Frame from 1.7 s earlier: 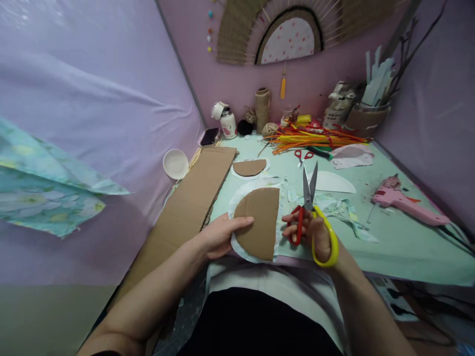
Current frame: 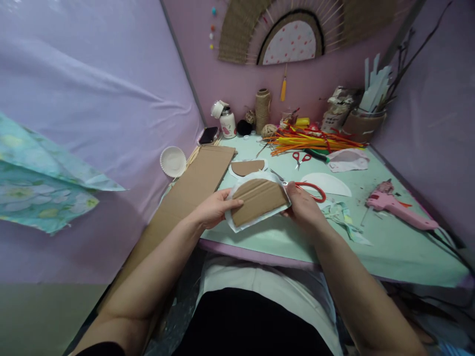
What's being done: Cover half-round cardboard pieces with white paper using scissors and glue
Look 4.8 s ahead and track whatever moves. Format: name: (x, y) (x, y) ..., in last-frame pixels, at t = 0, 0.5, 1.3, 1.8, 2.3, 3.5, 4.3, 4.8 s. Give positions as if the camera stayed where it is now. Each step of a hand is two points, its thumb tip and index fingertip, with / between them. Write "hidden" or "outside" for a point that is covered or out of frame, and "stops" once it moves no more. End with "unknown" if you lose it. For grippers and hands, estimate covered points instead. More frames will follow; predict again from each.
large half-round cardboard with white backing: (258, 201) (255, 200) (258, 217) (261, 219) (262, 228) (262, 176) (239, 177) (230, 175)
left hand: (247, 203)/(247, 196) (244, 202)/(245, 195) (248, 209)/(256, 206) (247, 214)/(246, 184) (251, 220)/(260, 204) (238, 197)/(255, 195) (253, 181)/(252, 176) (247, 182)/(240, 175)
right hand: (284, 180)/(280, 199) (279, 185)/(278, 195) (271, 203)/(263, 202) (271, 205)/(263, 190) (268, 211)/(257, 207) (280, 191)/(279, 184) (302, 183)/(303, 184) (299, 199)/(304, 195)

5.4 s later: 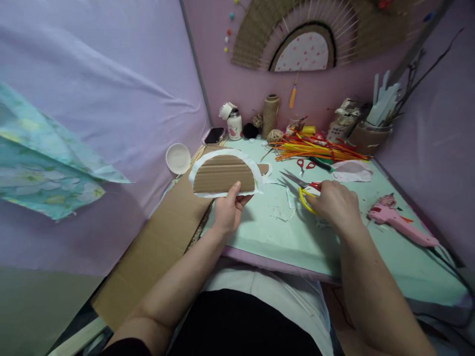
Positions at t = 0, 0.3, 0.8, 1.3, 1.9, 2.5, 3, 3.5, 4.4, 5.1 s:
large half-round cardboard with white backing: (224, 175) (221, 173) (211, 170) (209, 172) (209, 173) (210, 173) (211, 174) (216, 175) (217, 178) (223, 182)
large scissors with red and yellow handles: (306, 190) (304, 180) (265, 197) (262, 204) (261, 206) (262, 208) (264, 210) (268, 210) (270, 213) (271, 213)
left hand: (242, 181)/(237, 174) (237, 178)/(233, 170) (229, 171)/(224, 164) (226, 173)/(222, 166) (227, 174)/(222, 167) (228, 176)/(222, 168) (228, 176)/(224, 168) (235, 180)/(234, 174) (235, 184)/(235, 179) (242, 189)/(239, 179)
right hand: (309, 194)/(318, 191) (296, 184)/(302, 181) (256, 205)/(261, 209) (254, 215)/(258, 216) (253, 218)/(257, 216) (255, 220)/(258, 222) (258, 223)/(261, 226) (262, 227)/(262, 222) (263, 227)/(267, 230) (263, 231)/(267, 225)

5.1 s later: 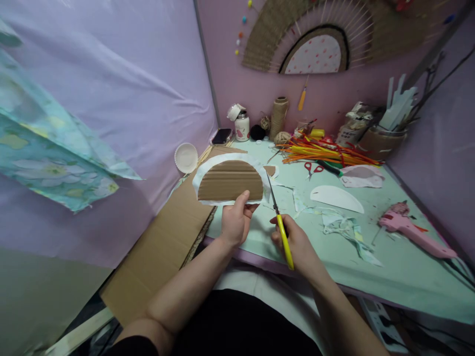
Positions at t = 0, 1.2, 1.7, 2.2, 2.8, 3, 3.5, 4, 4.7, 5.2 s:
large half-round cardboard with white backing: (231, 182) (233, 183) (241, 187) (236, 188) (228, 186) (224, 185) (222, 181) (223, 182) (269, 202) (284, 206)
large scissors with red and yellow handles: (278, 215) (280, 215) (289, 209) (297, 193) (319, 171) stops
white half-round paper piece: (337, 198) (337, 198) (337, 198) (337, 198) (337, 198) (337, 198) (337, 198) (337, 198) (337, 198) (328, 193)
bunch of pale green scraps: (344, 226) (344, 226) (344, 226) (344, 226) (344, 226) (344, 226) (283, 194) (263, 204) hidden hidden
left hand: (250, 189)/(246, 180) (249, 190)/(248, 183) (257, 198)/(255, 194) (250, 195)/(248, 192) (239, 188)/(234, 182) (236, 187)/(231, 181) (231, 184)/(228, 179) (231, 184)/(227, 180) (279, 205)/(277, 199) (308, 218)/(314, 219)
right hand: (269, 232)/(273, 226) (271, 229)/(275, 234) (280, 218)/(284, 226) (303, 197)/(306, 199) (330, 176)/(331, 174) (327, 197)/(331, 184) (283, 201)/(280, 187) (265, 215)/(261, 202) (372, 314)/(356, 278) (333, 201)/(348, 194)

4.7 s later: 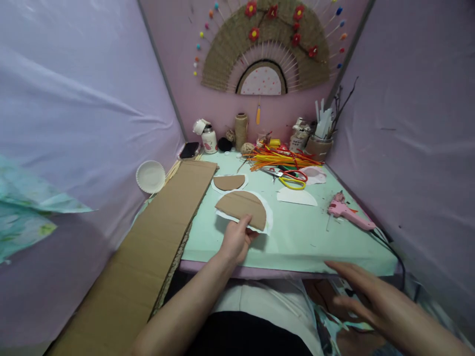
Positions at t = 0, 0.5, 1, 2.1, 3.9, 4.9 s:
large half-round cardboard with white backing: (243, 211) (257, 212) (257, 212) (257, 212) (261, 212) (265, 191)
pink hot glue gun: (348, 214) (348, 214) (348, 214) (344, 208) (334, 203) (318, 187)
white half-round paper piece: (297, 197) (290, 194) (287, 159) (214, 146) stops
left hand: (252, 213)/(249, 208) (278, 220)/(282, 220) (326, 278)/(330, 278) (327, 265)/(343, 268) (265, 212)/(259, 199) (267, 187)/(262, 183)
right hand: (337, 293)/(322, 265) (296, 200)/(305, 193) (294, 157)/(305, 167) (342, 210)/(347, 210) (322, 209)/(325, 213) (276, 176)/(277, 178)

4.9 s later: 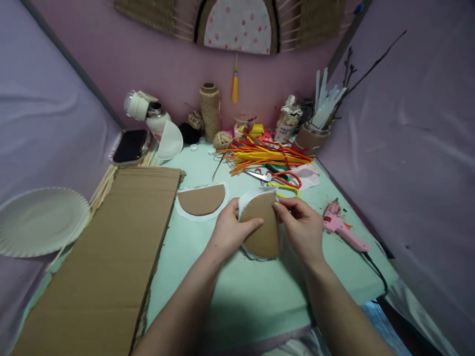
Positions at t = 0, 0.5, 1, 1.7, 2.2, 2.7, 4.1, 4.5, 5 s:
large half-round cardboard with white backing: (260, 224) (274, 230) (272, 227) (257, 207) (256, 209) (264, 212) stops
pink hot glue gun: (342, 228) (342, 228) (342, 228) (339, 224) (339, 223) (338, 222) (334, 220) (331, 221) (327, 222)
left hand: (264, 219)/(253, 206) (273, 223)/(266, 211) (269, 216)/(261, 201) (259, 210)/(253, 194) (262, 213)/(255, 197) (269, 219)/(265, 211) stops
right hand: (276, 202)/(276, 202) (282, 201)/(273, 209) (285, 199)/(282, 205) (332, 229)/(341, 217) unknown

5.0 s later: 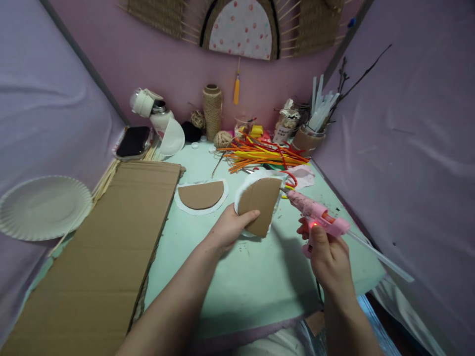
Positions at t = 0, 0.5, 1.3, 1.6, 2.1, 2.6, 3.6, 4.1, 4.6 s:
large half-round cardboard with white backing: (260, 205) (258, 203) (255, 201) (254, 200) (252, 199) (250, 198) (246, 194) (243, 192) (241, 190)
pink hot glue gun: (317, 214) (315, 215) (309, 217) (308, 219) (304, 221) (303, 223) (299, 226) (296, 228) (294, 230)
left hand: (263, 211)/(260, 205) (263, 210)/(259, 202) (259, 206)/(255, 199) (259, 206)/(254, 198) (257, 205)/(253, 195) (256, 204)/(251, 191) (253, 200)/(246, 188) (251, 199)/(244, 187) (247, 197)/(241, 185)
right hand: (315, 222)/(298, 226) (313, 223)/(297, 229) (307, 226)/(293, 235) (305, 227)/(292, 237) (301, 231)/(289, 242) (299, 231)/(288, 243) (295, 234)/(286, 249) (292, 237)/(287, 253) (291, 239)/(288, 258)

